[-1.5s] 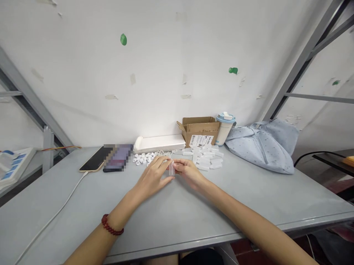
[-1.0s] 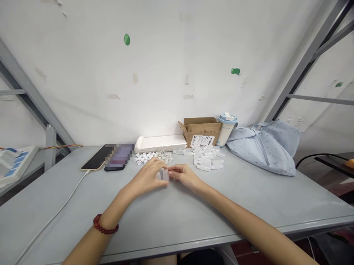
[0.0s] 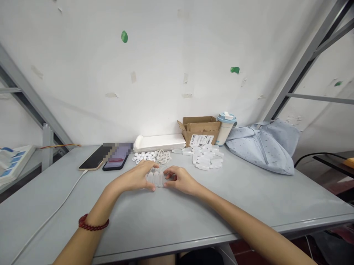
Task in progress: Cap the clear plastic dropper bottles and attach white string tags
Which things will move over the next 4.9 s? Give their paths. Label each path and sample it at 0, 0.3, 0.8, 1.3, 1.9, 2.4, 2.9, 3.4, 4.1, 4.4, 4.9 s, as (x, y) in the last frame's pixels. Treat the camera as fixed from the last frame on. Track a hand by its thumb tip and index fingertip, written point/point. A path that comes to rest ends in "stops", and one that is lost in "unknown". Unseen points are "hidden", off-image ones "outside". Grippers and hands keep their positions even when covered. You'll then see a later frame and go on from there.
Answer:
clear plastic dropper bottle: hidden hidden hidden hidden hidden hidden hidden (186, 152) (172, 160) (171, 162) (170, 164)
small white cap with thin stem: hidden hidden hidden hidden hidden hidden hidden (155, 148) (163, 161) (164, 160) (167, 157)
left hand: (156, 189)/(159, 169) (155, 191)/(160, 172) (165, 168)/(164, 166) (167, 167)/(168, 169) (165, 164)/(165, 165) (163, 160)/(162, 151) (163, 158)/(162, 149) (153, 148)/(158, 145) (165, 160)/(163, 156) (164, 159)/(164, 156) (167, 161)/(167, 159)
right hand: (164, 186)/(162, 176) (163, 190)/(162, 175) (163, 189)/(162, 175) (183, 161)/(182, 156) (185, 160)/(183, 155) (192, 157)/(186, 152) (192, 158)/(184, 154) (189, 156)/(180, 151) (172, 163)/(174, 159) (171, 165)/(173, 161) (168, 170)/(168, 157)

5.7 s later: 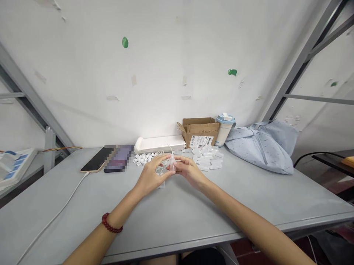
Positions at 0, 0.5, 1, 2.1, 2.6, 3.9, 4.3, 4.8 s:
clear plastic dropper bottle: (172, 164) (172, 165) (173, 168) (171, 173) (168, 176) (167, 180) stops
small white cap with thin stem: (172, 155) (172, 155) (173, 162) (171, 166) (167, 170) (167, 173) stops
left hand: (174, 171)/(172, 156) (174, 170)/(173, 158) (175, 175)/(177, 160) (172, 180)/(174, 166) (170, 185)/(171, 172) (152, 160)/(154, 158) (161, 165)/(164, 164) (166, 167)/(166, 164)
right hand: (173, 163)/(169, 159) (173, 163)/(169, 159) (170, 165)/(167, 166) (171, 168)/(168, 171) (169, 173)/(169, 176) (174, 169)/(171, 170) (183, 160)/(176, 155) (181, 160)/(179, 159)

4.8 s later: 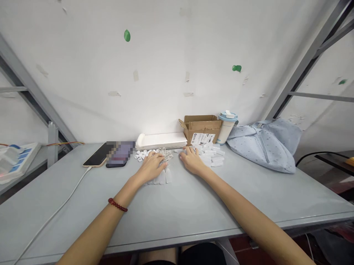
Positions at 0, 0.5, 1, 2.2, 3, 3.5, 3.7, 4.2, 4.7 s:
clear plastic dropper bottle: (178, 151) (178, 151) (178, 153) (175, 157) (171, 160) (171, 162) (171, 162) (173, 163) (175, 166)
small white cap with thin stem: hidden (164, 156) (161, 150) (162, 154) (165, 157) (167, 158) (167, 159) (170, 160) (175, 159)
left hand: (167, 163)/(167, 161) (168, 158)/(169, 156) (162, 152)/(161, 148) (163, 155)/(161, 153) (166, 161)/(167, 155) (169, 161)/(170, 159) (170, 162)/(170, 161) (172, 161)/(168, 167) (176, 172)/(179, 158)
right hand: (182, 157)/(180, 156) (180, 158)/(178, 157) (179, 159)/(177, 157) (176, 160)/(177, 162) (173, 163)/(173, 157) (172, 167)/(169, 158) (171, 167)/(168, 159) (170, 167)/(168, 162) (174, 159)/(171, 159)

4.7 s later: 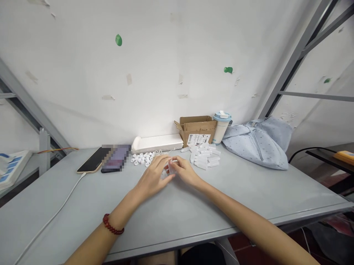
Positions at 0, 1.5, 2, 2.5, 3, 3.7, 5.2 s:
clear plastic dropper bottle: (171, 169) (170, 175) stops
small white cap with thin stem: (171, 161) (170, 169) stops
left hand: (173, 174)/(175, 160) (170, 182)/(173, 171) (148, 156)/(152, 160) (151, 166)/(159, 165) (150, 170)/(161, 169) (154, 161)/(157, 160) (159, 155)/(159, 158)
right hand: (170, 161)/(167, 162) (172, 171)/(173, 175) (172, 171)/(171, 175) (172, 171)/(172, 175) (172, 171)/(172, 176) (180, 163)/(178, 165) (181, 162)/(178, 158)

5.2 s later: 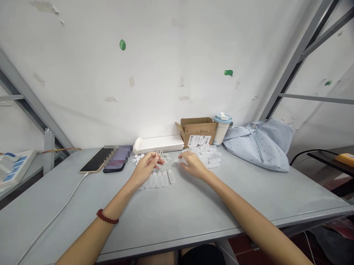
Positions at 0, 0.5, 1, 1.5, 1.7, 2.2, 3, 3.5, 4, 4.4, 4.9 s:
clear plastic dropper bottle: (181, 161) (171, 165) (170, 166) (169, 165) (171, 163) (176, 171) (176, 176) stops
small white cap with thin stem: (159, 156) (161, 158) (166, 160) (167, 160) (169, 158) (173, 166) (173, 171) stops
left hand: (160, 156)/(160, 159) (163, 157)/(162, 160) (167, 165)/(165, 163) (168, 166)/(166, 160) (169, 170)/(169, 162) (173, 183)/(174, 171) (172, 185)/(172, 171) (172, 185)/(172, 171) (173, 186)/(172, 170) (160, 163)/(163, 164) (166, 167)/(169, 167)
right hand: (182, 163)/(179, 159) (173, 168)/(171, 164) (171, 170)/(168, 166) (170, 170)/(165, 162) (174, 165)/(170, 160) (174, 169)/(174, 168) (173, 173)/(175, 175) (175, 170)/(176, 174) (176, 170)/(177, 174) (182, 162)/(181, 166) (196, 157)/(194, 158)

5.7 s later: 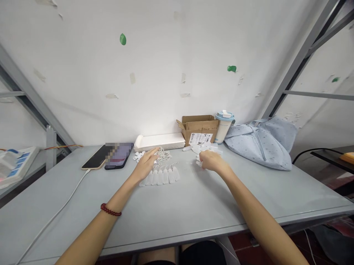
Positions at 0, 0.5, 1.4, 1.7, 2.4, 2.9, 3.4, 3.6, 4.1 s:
clear plastic dropper bottle: (199, 161) (179, 158) (172, 164) (172, 162) (172, 159) (173, 163) (173, 161) (175, 160) (176, 166)
small white cap with thin stem: (158, 153) (164, 156) (169, 159) (169, 158) (169, 158) (170, 158) (170, 155) (174, 155) (176, 160)
left hand: (158, 154)/(162, 148) (164, 157)/(165, 156) (169, 161)/(172, 161) (169, 162)/(172, 159) (169, 160)/(171, 161) (171, 161)/(174, 163) (168, 161)/(168, 152) (175, 169)/(177, 156) (177, 172)/(179, 161)
right hand: (206, 168)/(202, 164) (180, 162)/(179, 161) (172, 169)/(171, 164) (173, 167)/(171, 159) (173, 163)/(172, 157) (171, 167)/(170, 160) (174, 162)/(172, 158) (174, 160)/(174, 157) (177, 162)/(177, 164)

